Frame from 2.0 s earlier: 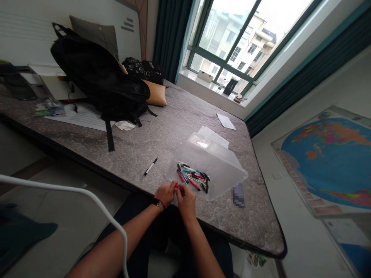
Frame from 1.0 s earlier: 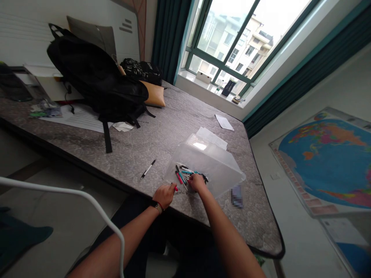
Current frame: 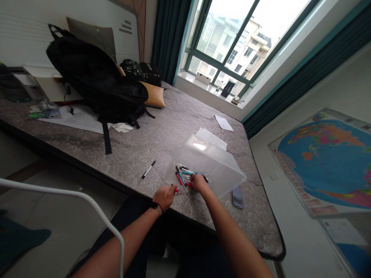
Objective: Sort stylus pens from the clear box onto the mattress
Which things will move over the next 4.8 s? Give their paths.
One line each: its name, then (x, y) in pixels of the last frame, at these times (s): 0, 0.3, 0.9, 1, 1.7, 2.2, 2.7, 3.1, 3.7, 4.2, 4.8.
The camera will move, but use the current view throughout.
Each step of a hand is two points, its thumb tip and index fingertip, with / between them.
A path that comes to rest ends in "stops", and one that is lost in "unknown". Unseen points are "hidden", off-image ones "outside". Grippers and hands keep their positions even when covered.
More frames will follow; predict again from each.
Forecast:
white pen refill: hidden hidden hidden hidden hidden hidden hidden hidden (194, 202) (187, 204) (180, 200)
right hand: (192, 183)/(190, 182) (191, 182)/(190, 182) (183, 198)/(182, 197) (183, 197)/(182, 196) (180, 196)/(177, 198) (178, 195)/(179, 196) (194, 187)/(192, 187) (195, 183)/(193, 181) (191, 200)/(186, 199) (186, 203)/(182, 198) (178, 199)/(177, 190)

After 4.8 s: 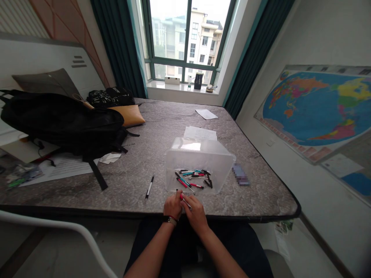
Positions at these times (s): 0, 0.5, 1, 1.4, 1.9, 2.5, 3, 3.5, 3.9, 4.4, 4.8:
white pen refill: (187, 203) (187, 203) (183, 199) (184, 205) (187, 201) (189, 197) (183, 195) (186, 199) (185, 198) (184, 197) (186, 201)
right hand: (184, 203)/(180, 196) (185, 205)/(183, 200) (182, 202)/(180, 202) (185, 206)/(181, 205) (186, 201)/(184, 202) (189, 197)/(190, 202) (183, 194)/(185, 203) (186, 200)/(183, 200) (186, 199)/(183, 200) (183, 195)/(185, 197) (198, 191)/(198, 193)

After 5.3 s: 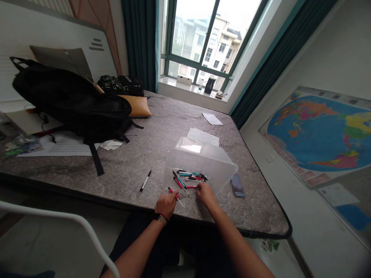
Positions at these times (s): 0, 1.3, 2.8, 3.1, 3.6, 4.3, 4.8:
right hand: (199, 191)/(197, 188) (192, 176)/(190, 176) (190, 180)/(189, 181) (192, 179)/(190, 179) (188, 179)/(187, 180) (191, 176)/(190, 178) (191, 176)/(190, 177)

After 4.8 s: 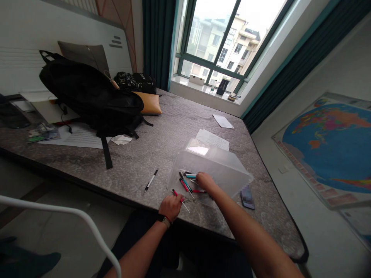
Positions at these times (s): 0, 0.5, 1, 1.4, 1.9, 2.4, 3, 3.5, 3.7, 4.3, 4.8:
right hand: (198, 180)/(197, 181) (198, 184)/(196, 185) (194, 213)/(194, 214) (195, 218)/(195, 219) (195, 217)/(194, 217) (191, 215)/(192, 216) (191, 215)/(191, 216) (190, 212)/(188, 212) (189, 210)/(187, 210) (192, 207)/(193, 205) (202, 189)/(200, 187)

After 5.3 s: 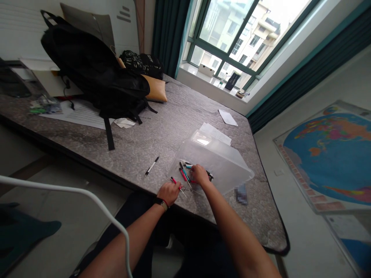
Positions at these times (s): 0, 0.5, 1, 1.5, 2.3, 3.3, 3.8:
right hand: (193, 172)/(191, 171) (200, 168)/(197, 166) (190, 165)/(187, 164) (201, 167)/(200, 166) (208, 174)/(206, 172) (201, 166)/(200, 167) (208, 177)/(209, 177)

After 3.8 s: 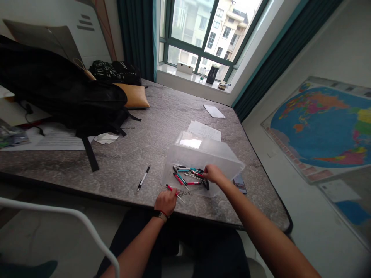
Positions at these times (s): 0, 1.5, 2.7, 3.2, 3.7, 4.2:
black pen tip section: hidden (189, 207) (179, 197) stops
right hand: (203, 176)/(204, 176) (190, 210)/(192, 208) (182, 197)/(179, 205) (182, 199)/(180, 202) (183, 197)/(181, 199) (183, 200)/(182, 199)

